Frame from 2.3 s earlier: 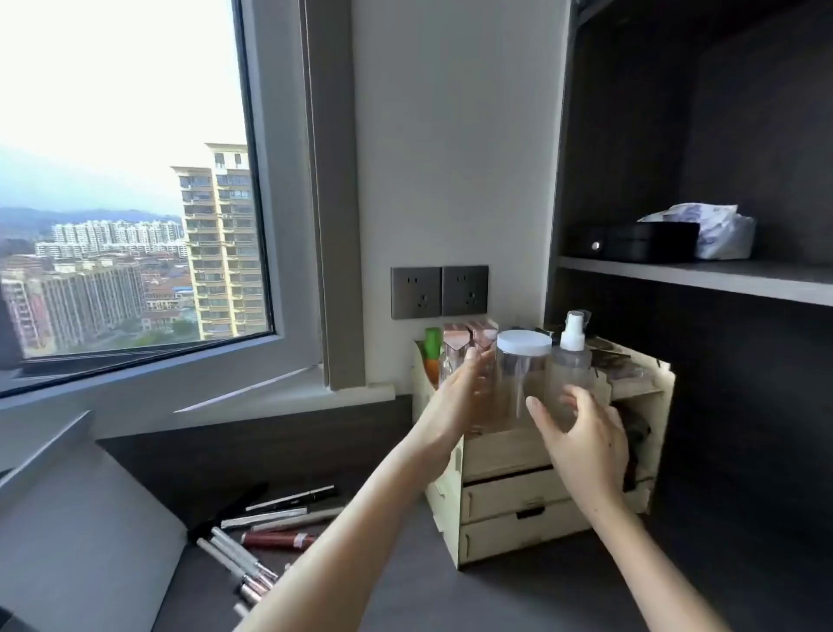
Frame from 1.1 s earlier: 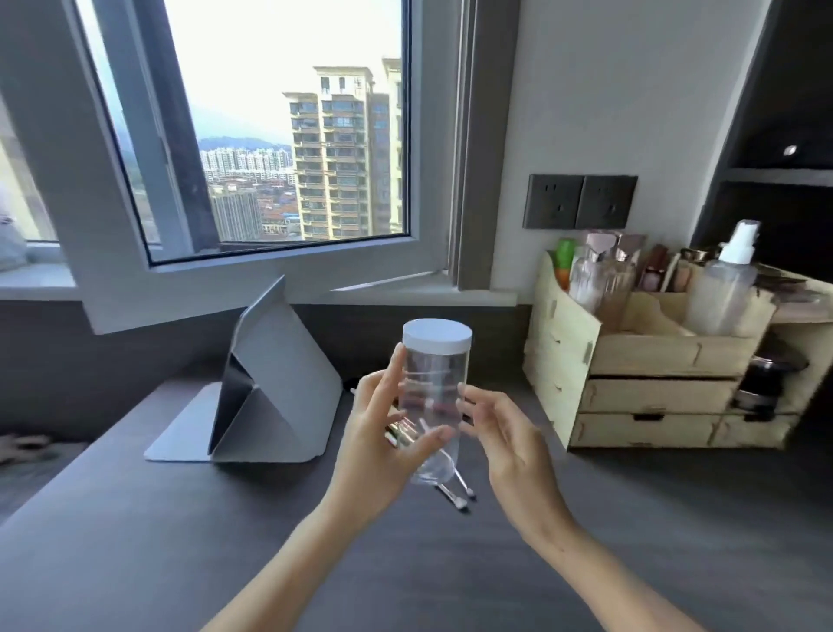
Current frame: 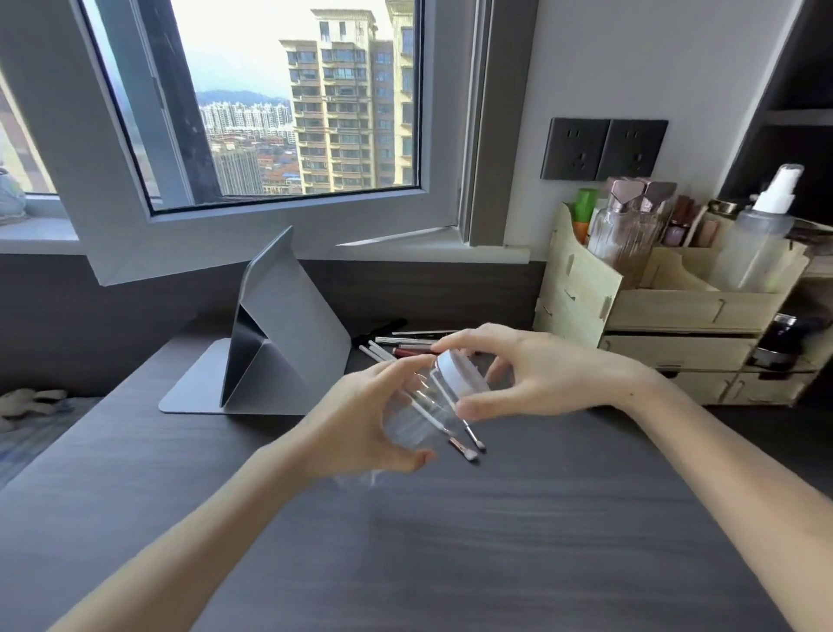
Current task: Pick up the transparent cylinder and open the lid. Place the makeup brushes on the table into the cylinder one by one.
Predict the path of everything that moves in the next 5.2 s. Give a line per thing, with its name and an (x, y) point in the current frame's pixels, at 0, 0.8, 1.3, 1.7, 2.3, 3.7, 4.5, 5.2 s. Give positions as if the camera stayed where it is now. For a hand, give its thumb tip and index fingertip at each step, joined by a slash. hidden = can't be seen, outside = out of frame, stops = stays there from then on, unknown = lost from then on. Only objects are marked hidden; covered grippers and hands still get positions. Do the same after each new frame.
clear plastic cylinder jar: (401, 424) (352, 370) (343, 366) (366, 379) (381, 389) (381, 390) (325, 364) (387, 391)
white round lid: (462, 379) (532, 427) (509, 415) stops
white makeup brush with small tip: (462, 424) (462, 424) (436, 384) (344, 334) (350, 391) hidden hidden hidden
white makeup brush with fluffy tip: (442, 429) (442, 429) (442, 429) (442, 429) (442, 429) (388, 411) hidden hidden
white and rose-gold makeup brush: hidden (409, 379) (409, 379) hidden hidden hidden (390, 369) (415, 384)
left hand: (436, 458)/(450, 361) (391, 386)/(334, 316) (377, 394)/(319, 334) (376, 405)/(348, 341) (395, 405)/(362, 347) (392, 410)/(359, 353) (364, 384)/(303, 342) (394, 416)/(366, 357)
right hand: (446, 403)/(427, 351) (523, 445)/(536, 422) (476, 400)/(488, 403) (483, 356)/(481, 363) (451, 352)/(443, 370) (464, 356)/(442, 367) (412, 366)/(416, 362) (446, 363)/(453, 357)

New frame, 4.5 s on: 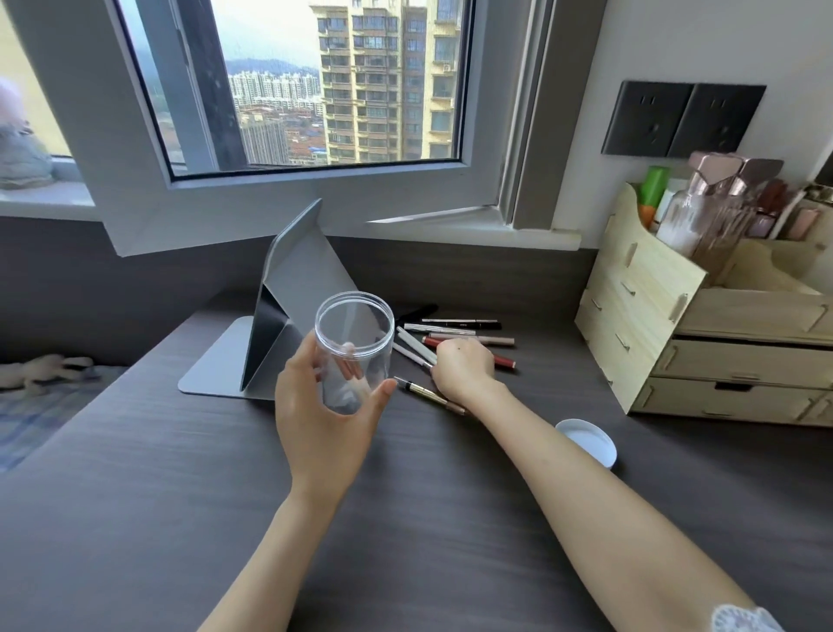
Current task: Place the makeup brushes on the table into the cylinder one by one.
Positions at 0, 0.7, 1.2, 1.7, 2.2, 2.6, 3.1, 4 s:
clear plastic cylinder jar: (353, 354) (419, 387) (381, 363) (377, 363) (407, 384) (404, 383) (392, 375) (413, 387)
white and rose-gold makeup brush: (419, 360) (458, 388) (395, 384) hidden hidden hidden hidden hidden
white and rose-gold makeup brush: (418, 348) (418, 348) (418, 348) (442, 327) hidden (426, 397) hidden hidden
slim white makeup brush: hidden hidden (425, 351) (425, 351) (425, 351) (425, 351) (429, 352) (459, 372)
left hand: (396, 381)/(330, 330) (426, 416)/(398, 350) (401, 389)/(351, 331) (403, 390)/(347, 330) (419, 399)/(387, 341) (422, 399)/(380, 341) (409, 397)/(368, 336) (424, 402)/(391, 346)
right hand: (444, 358)/(448, 354) (494, 365)/(504, 360) (467, 359)/(473, 373) (493, 338)/(492, 351) (519, 357)/(526, 365) (451, 348)/(441, 375) (451, 359)/(461, 357) (496, 346)/(502, 358)

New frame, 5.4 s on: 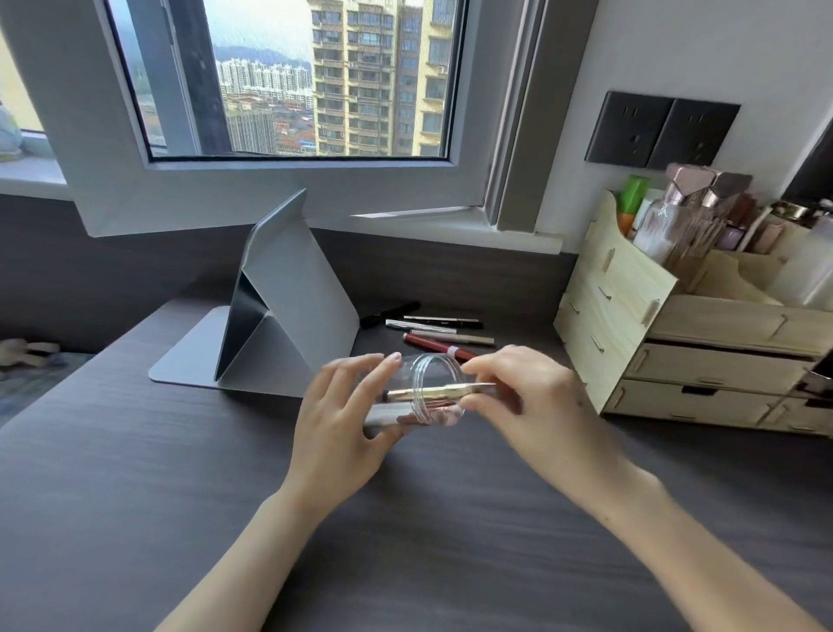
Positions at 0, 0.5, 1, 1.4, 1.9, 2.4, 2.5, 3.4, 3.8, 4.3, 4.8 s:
clear plastic cylinder jar: (406, 395) (389, 377) (387, 375) (389, 377) (393, 388) (382, 371) (382, 373) (381, 378) (379, 368) (382, 370) (399, 382)
gold makeup pencil: (440, 391) (382, 402) (382, 399) (381, 398) hidden hidden hidden hidden hidden hidden hidden
red cosmetic tube with silver band: (442, 348) (442, 348) (460, 344) (514, 336) (403, 384) (388, 370) (388, 371) (378, 379) (386, 359) (375, 356) (384, 385)
pinkish-beige makeup pencil: (456, 337) (456, 337) (456, 337) (456, 337) (456, 337) (453, 374) (455, 375) (376, 384) (364, 379) hidden hidden
silver-white makeup pen: (420, 327) (420, 327) (420, 327) (420, 327) (420, 327) (420, 327) (420, 327) (420, 327) (420, 327) (414, 319) (424, 365)
left hand: (414, 407)/(392, 347) (400, 400)/(370, 336) (396, 402)/(368, 337) (396, 406)/(369, 339) (401, 414)/(378, 346) (393, 409)/(363, 336) (394, 408)/(364, 337) (399, 406)/(367, 336) (392, 396)/(357, 328) (395, 399)/(361, 330) (403, 406)/(379, 340)
right hand: (465, 398)/(467, 377) (488, 330)/(469, 327) (495, 344)/(493, 347) (605, 332)/(577, 341) (430, 377)/(440, 380) (476, 375)/(479, 374) (476, 368)/(479, 368) (419, 355)/(415, 355) (462, 337)/(453, 326) (458, 332)/(458, 327) (500, 367)/(486, 359)

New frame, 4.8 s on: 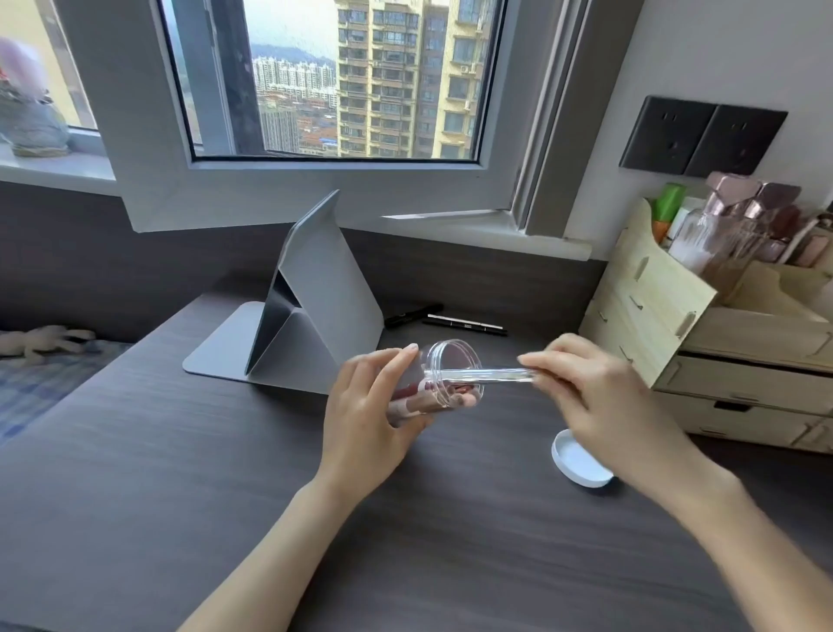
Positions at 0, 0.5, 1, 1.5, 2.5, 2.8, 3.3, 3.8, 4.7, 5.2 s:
clear plastic cylinder jar: (427, 384) (428, 384) (422, 375) (424, 378) (423, 380) (413, 370) (418, 375) (422, 387) (405, 363) (418, 377)
red cosmetic tube with silver band: (423, 390) (446, 377) (440, 366) (442, 370) (449, 378) (438, 363) (445, 372) hidden hidden hidden
silver-white makeup pen: (482, 375) (421, 389) hidden hidden hidden hidden hidden hidden hidden hidden
black makeup pencil: (466, 326) (466, 326) (456, 327) (514, 312) (438, 374) (428, 360) (435, 366) hidden hidden hidden
thin metallic rose-gold pencil: (465, 321) (465, 321) (465, 321) (465, 321) (465, 321) (462, 320) (502, 311) (452, 364) hidden hidden
thick black brow pen: (414, 315) (414, 315) (414, 315) (414, 315) (414, 315) (414, 315) (414, 315) (414, 315) (410, 319) (512, 334)
left hand: (430, 408)/(409, 342) (433, 407)/(407, 341) (430, 405)/(398, 336) (430, 412)/(400, 339) (436, 406)/(399, 340) (427, 399)/(387, 332) (429, 406)/(394, 336) (434, 418)/(408, 347) (425, 397)/(379, 330) (428, 409)/(394, 340)
right hand: (531, 374)/(517, 366) (504, 320)/(494, 330) (477, 328)/(484, 321) (550, 331)/(543, 327) (484, 326)/(480, 311) (496, 326)/(491, 322) (545, 324)/(535, 328) (449, 361)/(462, 347) (421, 317)/(422, 315) (518, 347)/(533, 339)

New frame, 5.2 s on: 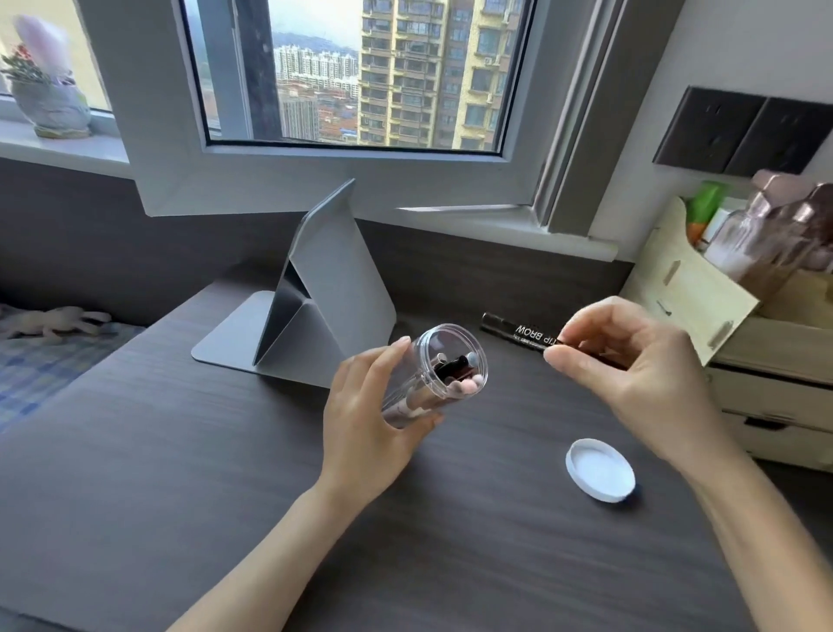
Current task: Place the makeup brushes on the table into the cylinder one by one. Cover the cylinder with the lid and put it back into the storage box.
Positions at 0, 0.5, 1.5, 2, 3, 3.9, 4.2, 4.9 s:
clear plastic cylinder jar: (429, 378) (431, 388) (440, 396) (464, 413) (513, 438) outside outside outside
white round lid: (600, 470) (600, 470) (530, 420) (536, 398) (629, 358) outside outside outside
thick black brow pen: (534, 339) (456, 377) (465, 383) hidden hidden hidden hidden hidden
left hand: (438, 412)/(406, 338) (447, 423)/(415, 344) (451, 429)/(427, 350) (485, 464)/(480, 367) (563, 468)/(559, 361) outside outside (788, 284)/(824, 257)
right hand: (539, 353)/(556, 344) (476, 325)/(468, 337) (504, 445)/(507, 343) (510, 427)/(498, 335) (579, 371)/(552, 308) outside outside outside

